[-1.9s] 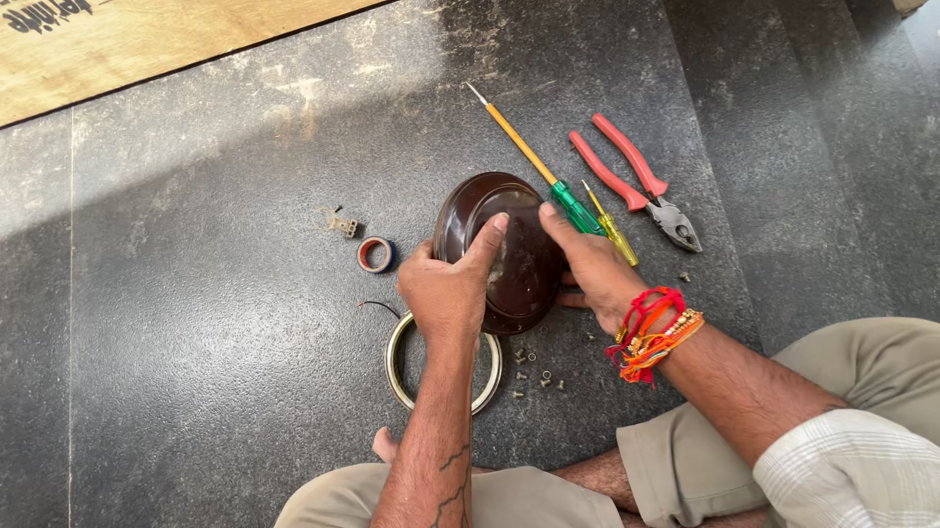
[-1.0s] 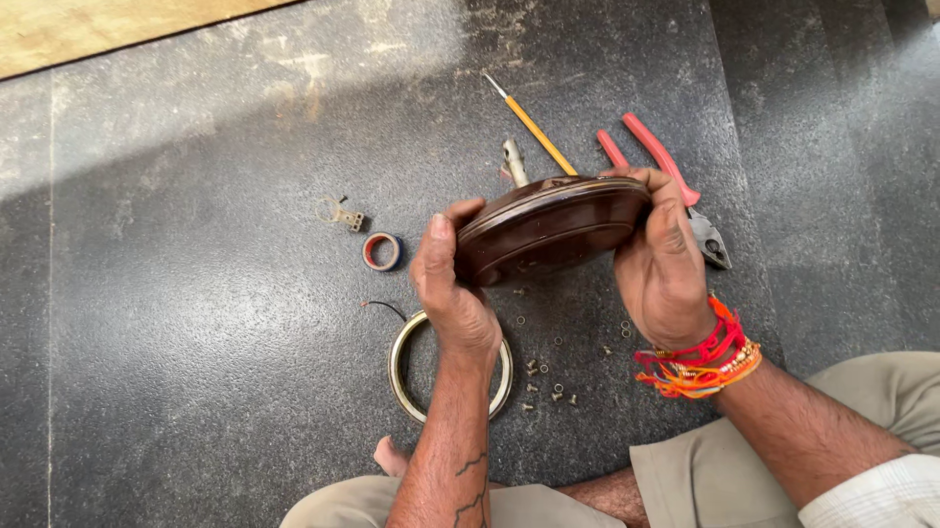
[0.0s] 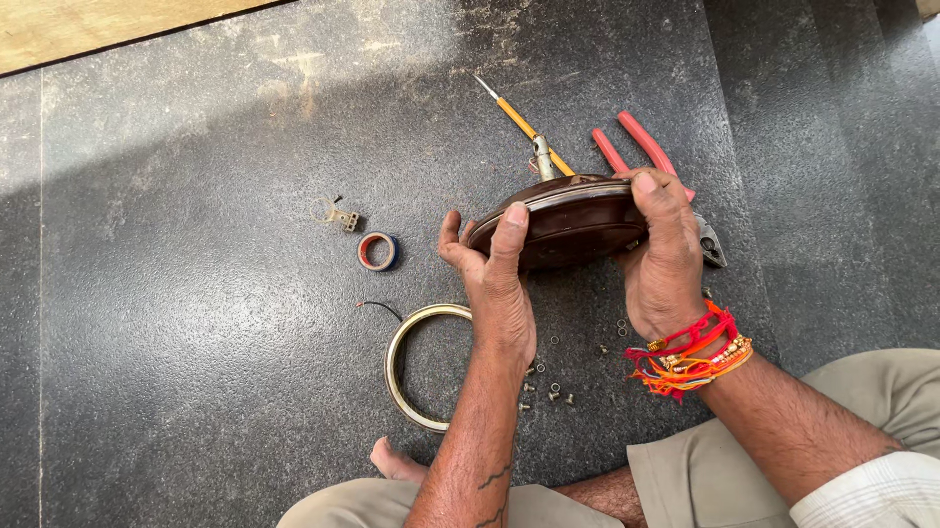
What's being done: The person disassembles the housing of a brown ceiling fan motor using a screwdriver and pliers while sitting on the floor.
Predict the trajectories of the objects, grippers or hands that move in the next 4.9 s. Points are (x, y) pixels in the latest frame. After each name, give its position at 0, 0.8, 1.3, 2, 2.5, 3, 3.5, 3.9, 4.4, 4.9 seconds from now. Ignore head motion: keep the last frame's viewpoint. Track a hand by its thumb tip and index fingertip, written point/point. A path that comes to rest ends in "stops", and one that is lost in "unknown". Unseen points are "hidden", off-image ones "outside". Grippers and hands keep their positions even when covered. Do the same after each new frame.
brown fan motor body with copper stator: (566, 232) (553, 227) (555, 204) (544, 228) (549, 230) (561, 229) (552, 227) (557, 248) (570, 254) (591, 216)
brown motor cover with gold sticker: (558, 189) (550, 191) (553, 158) hidden hidden hidden hidden hidden hidden hidden
left hand: (509, 220)/(445, 219) (460, 234)/(446, 224) (461, 214)/(455, 222) (447, 210)/(457, 242) (459, 207)/(463, 240) (480, 202)/(471, 247) (463, 203)/(462, 247) (462, 205)/(465, 260) (474, 205)/(489, 241) (475, 186)/(499, 190)
right hand: (648, 183)/(623, 180) (602, 210)/(627, 176) (613, 193)/(646, 172) (573, 203)/(631, 205) (605, 178)/(637, 217) (641, 165)/(646, 205) (618, 169)/(641, 207) (622, 166)/(642, 207) (631, 175)/(636, 213) (682, 148)/(641, 130)

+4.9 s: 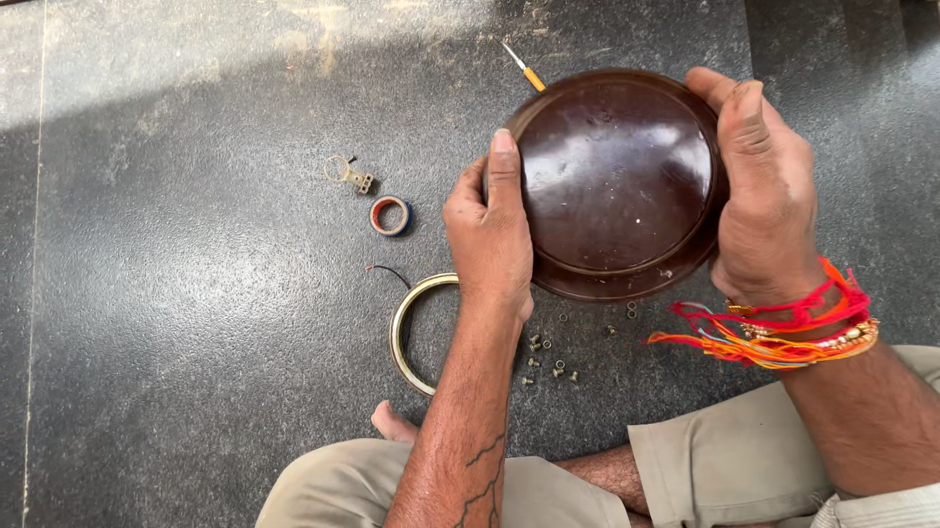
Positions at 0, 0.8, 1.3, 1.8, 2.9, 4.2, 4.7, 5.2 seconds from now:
brown fan motor body with copper stator: (617, 186) (599, 171) (581, 198) (560, 212) (583, 185) (587, 206) (594, 249) (595, 245)
brown motor cover with gold sticker: hidden hidden hidden hidden hidden (586, 98) (596, 149) (579, 167)
left hand: (498, 147)/(518, 158) (474, 185)/(466, 135) (483, 174)/(461, 141) (475, 188)/(467, 166) (457, 171)/(467, 127) (438, 199)/(500, 180) (451, 188)/(517, 166) (530, 199)/(534, 195)
right hand: (727, 114)/(678, 99) (769, 149)/(694, 89) (723, 144)/(662, 91) (660, 165)/(622, 125) (740, 151)/(684, 97) (595, 248)/(658, 143) (592, 294)/(655, 223) (626, 265)/(638, 274)

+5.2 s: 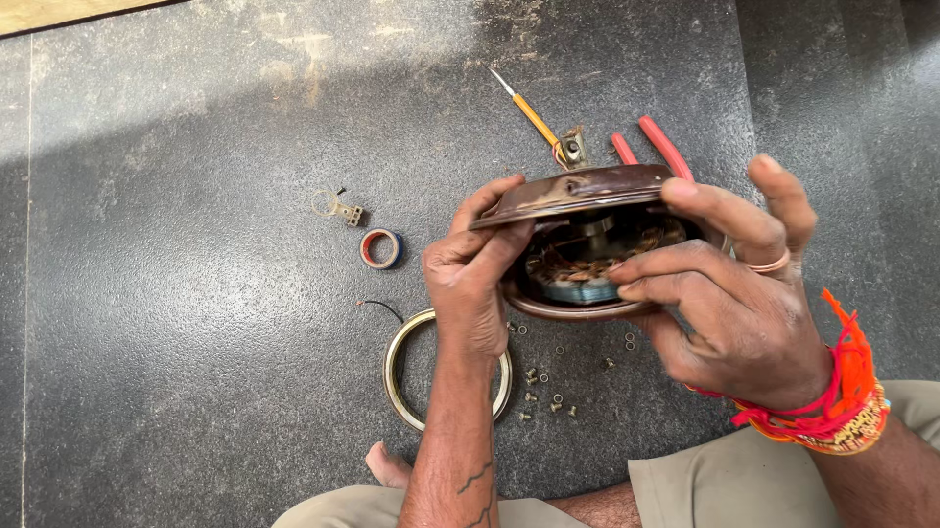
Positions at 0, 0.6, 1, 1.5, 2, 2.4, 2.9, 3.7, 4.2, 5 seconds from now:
brown fan motor body with copper stator: (590, 274) (591, 275) (577, 280) (574, 294) (557, 269) (574, 258) (611, 291) hidden hidden (552, 255)
brown motor cover with gold sticker: (573, 192) (589, 191) (570, 198) (568, 211) (535, 203) (540, 190) (571, 221) (594, 230) (572, 249) (549, 233)
left hand: (522, 225)/(526, 222) (563, 226)/(557, 226) (534, 227)/(545, 224) (557, 241)/(568, 209) (525, 226)/(538, 210) (549, 225)/(555, 203) (617, 272)/(608, 247) (597, 228)/(531, 192) (572, 214)/(526, 244) (494, 221)/(470, 232)
right hand: (624, 294)/(636, 306) (634, 278)/(619, 283) (609, 298)/(601, 290) (607, 336)/(586, 301) (595, 295)/(580, 288) (677, 228)/(569, 202) (613, 283)/(587, 229) (622, 283)/(616, 210) (621, 285)/(610, 224) (591, 263)/(592, 209)

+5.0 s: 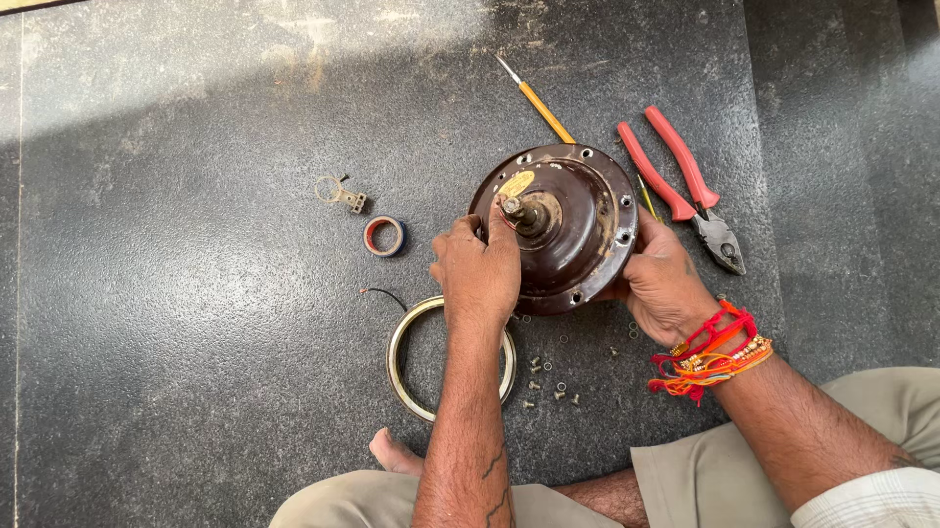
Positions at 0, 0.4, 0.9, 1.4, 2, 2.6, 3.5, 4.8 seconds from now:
brown fan motor body with copper stator: (555, 249) (554, 251) (552, 253) (558, 224) (568, 180) (552, 187) (605, 212) (516, 246)
brown motor cover with gold sticker: (552, 227) (547, 220) (553, 218) (554, 159) (517, 243) (541, 248) (558, 231) (518, 234)
red-handled pliers: (684, 195) (684, 195) (684, 195) (684, 195) (684, 195) (684, 195) (684, 195) (716, 161)
left hand: (498, 215)/(474, 227) (491, 202)/(441, 232) (505, 215)/(462, 226) (450, 175)/(449, 181) (429, 213)/(484, 196) (438, 209)/(460, 209) (567, 234)/(497, 259) (490, 196)/(486, 241)
right hand: (593, 256)/(594, 204) (585, 251)/(584, 188) (628, 207)/(602, 192) (620, 238)/(618, 191) (589, 305)/(576, 278) (610, 279)/(608, 255) (585, 303)/(607, 269) (685, 204)/(719, 202)

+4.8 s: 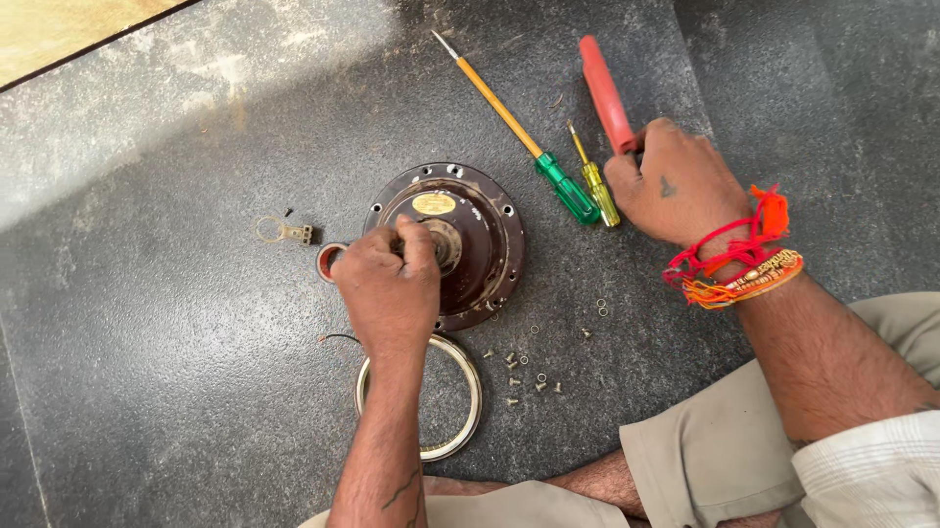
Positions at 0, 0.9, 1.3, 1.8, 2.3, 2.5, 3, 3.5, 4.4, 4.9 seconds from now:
brown fan motor body with copper stator: (445, 257) (455, 261) (486, 240) (482, 240) (483, 241) (480, 243) (493, 245) (472, 253) (483, 247) hidden
brown motor cover with gold sticker: (444, 245) (455, 249) (485, 229) (480, 231) (479, 231) (476, 233) (487, 234) (462, 242) (473, 236) (485, 201)
red-handled pliers: (617, 125) (565, 140) stops
long screwdriver with green handle and yellow shaft: (529, 144) (507, 148) (443, 122) stops
left hand: (405, 216)/(415, 258) (386, 227)/(351, 260) (407, 230)/(396, 252) (409, 237)/(402, 249) (409, 247)/(400, 241) (412, 231)/(400, 245) (415, 217)/(426, 233) (388, 215)/(402, 225) (396, 205)/(424, 199) (503, 252)/(496, 191)
right hand: (616, 167)/(651, 156) (521, 220)/(525, 219) (539, 208)/(565, 190) (541, 179)/(544, 206) (562, 173)/(560, 192) (563, 159)/(564, 196) (532, 167)/(520, 181) (490, 195)/(485, 167) (507, 163)/(493, 170) (564, 93)/(517, 120)

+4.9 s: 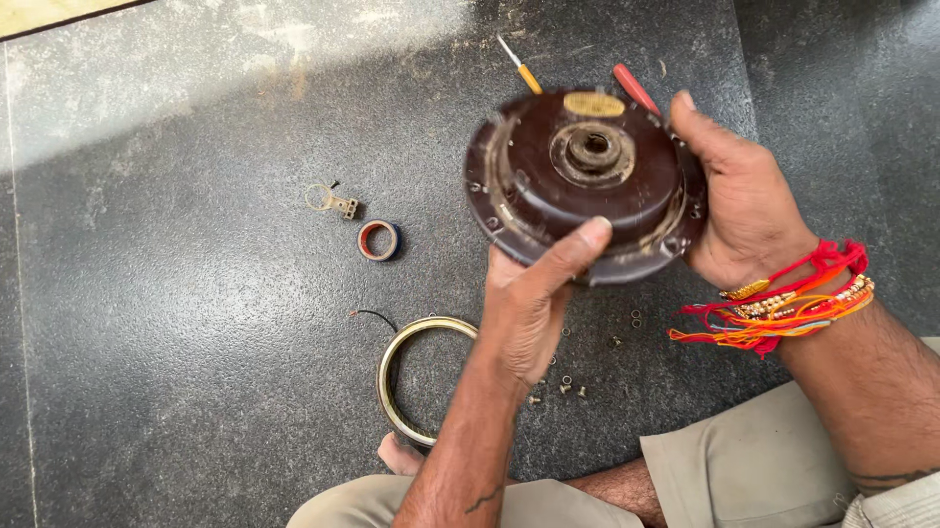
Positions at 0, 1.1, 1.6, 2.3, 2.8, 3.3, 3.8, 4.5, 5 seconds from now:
brown fan motor body with copper stator: hidden (601, 204) (582, 198) (561, 206) (542, 213) (547, 217) (555, 213) (554, 218) (558, 210)
brown motor cover with gold sticker: (585, 182) (452, 144) (409, 167) (409, 147) stops
left hand: (603, 232)/(588, 177) (317, 183)/(367, 154) (377, 198)/(375, 181) (456, 177)/(422, 173) (473, 193)/(471, 196) (481, 235)/(491, 245) (481, 228)/(495, 229) (481, 232)/(494, 235) (483, 228)/(493, 218)
right hand: (680, 91)/(618, 113) (684, 113)/(654, 84) (651, 189)/(673, 172) (628, 225)/(645, 219) (574, 227)/(571, 162) (558, 209)/(558, 183) (654, 141)/(659, 135) (582, 346)/(540, 317) (592, 366)/(579, 324)

